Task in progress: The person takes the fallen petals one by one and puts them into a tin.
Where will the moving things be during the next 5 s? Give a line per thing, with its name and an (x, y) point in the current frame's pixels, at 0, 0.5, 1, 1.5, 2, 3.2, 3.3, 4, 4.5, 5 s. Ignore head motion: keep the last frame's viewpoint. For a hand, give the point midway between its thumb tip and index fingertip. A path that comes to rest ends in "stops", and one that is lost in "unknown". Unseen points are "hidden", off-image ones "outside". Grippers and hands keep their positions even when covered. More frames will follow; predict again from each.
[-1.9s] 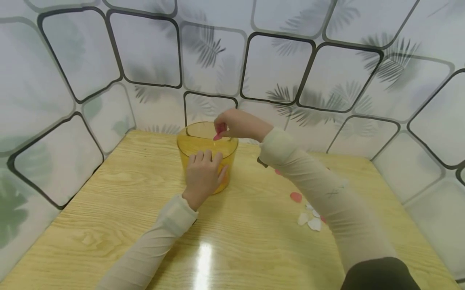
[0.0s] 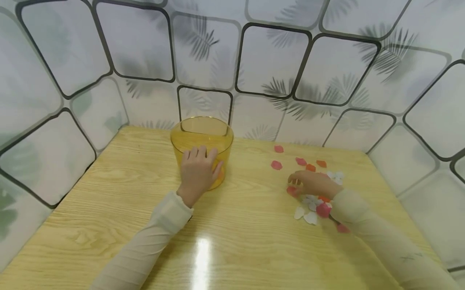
pink petal: (292, 191) (291, 190) (293, 187) (275, 137) (222, 120) hidden hidden hidden hidden hidden
cream petal: (299, 213) (299, 213) (299, 213) (299, 213) (299, 213) (299, 213) (299, 213) (299, 213) (297, 213) (268, 147)
right hand: (290, 189) (290, 189) (295, 187) (278, 138) (224, 125) (267, 151) (278, 162) (293, 214) (293, 212) (265, 148)

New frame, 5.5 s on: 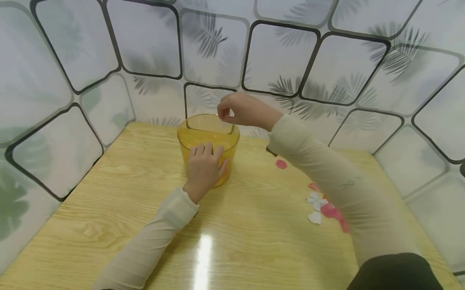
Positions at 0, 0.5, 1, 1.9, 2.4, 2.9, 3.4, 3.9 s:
white petal: (315, 217) (315, 217) (315, 217) (315, 217) (314, 217) (308, 204) (268, 138) (218, 126)
right hand: (222, 121) (211, 138) (241, 133) (314, 214) (315, 212) (306, 201) (269, 136) (218, 123)

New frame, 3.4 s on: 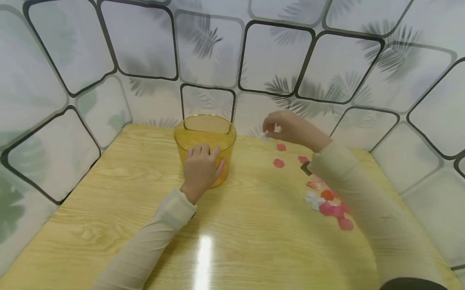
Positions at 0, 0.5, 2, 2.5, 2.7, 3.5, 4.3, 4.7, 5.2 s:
white petal: (264, 138) (214, 126) hidden hidden hidden hidden hidden hidden hidden
white petal cluster: (315, 201) (315, 201) (315, 201) (315, 201) (315, 201) (308, 196) (308, 197) (294, 166) (242, 130)
right hand: (265, 135) (215, 124) (292, 166) (314, 199) (311, 199) (308, 193) (309, 193) (298, 165) (246, 128)

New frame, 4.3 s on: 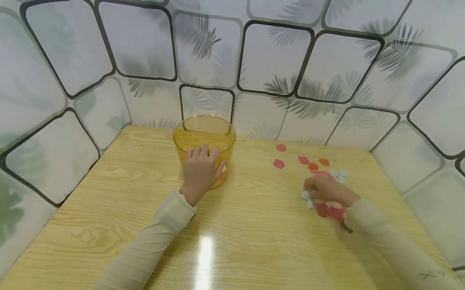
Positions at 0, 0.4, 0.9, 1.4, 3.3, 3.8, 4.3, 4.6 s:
white petal cluster: (307, 198) (293, 167) (241, 131) hidden hidden hidden hidden hidden
light pink petal: (320, 176) (320, 176) (320, 176) (320, 176) (320, 176) (320, 176) (313, 171) (309, 169)
right hand: (309, 193) (297, 166) (245, 129) (214, 137) unknown

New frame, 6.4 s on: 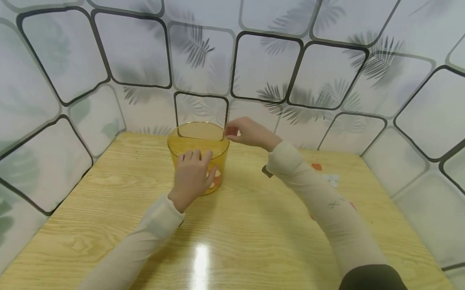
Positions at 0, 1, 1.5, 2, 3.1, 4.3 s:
pink petal: (273, 169) (273, 169) (274, 168) (274, 167) (213, 126) hidden
right hand: (228, 138) (270, 164) unknown

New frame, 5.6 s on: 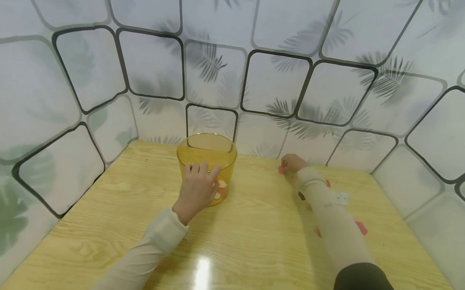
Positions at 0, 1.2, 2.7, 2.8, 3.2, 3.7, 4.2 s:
white petal cluster: (340, 197) (340, 197) (340, 197) (340, 197) (340, 194) (339, 190) (330, 173)
right hand: (282, 168) (224, 149) unknown

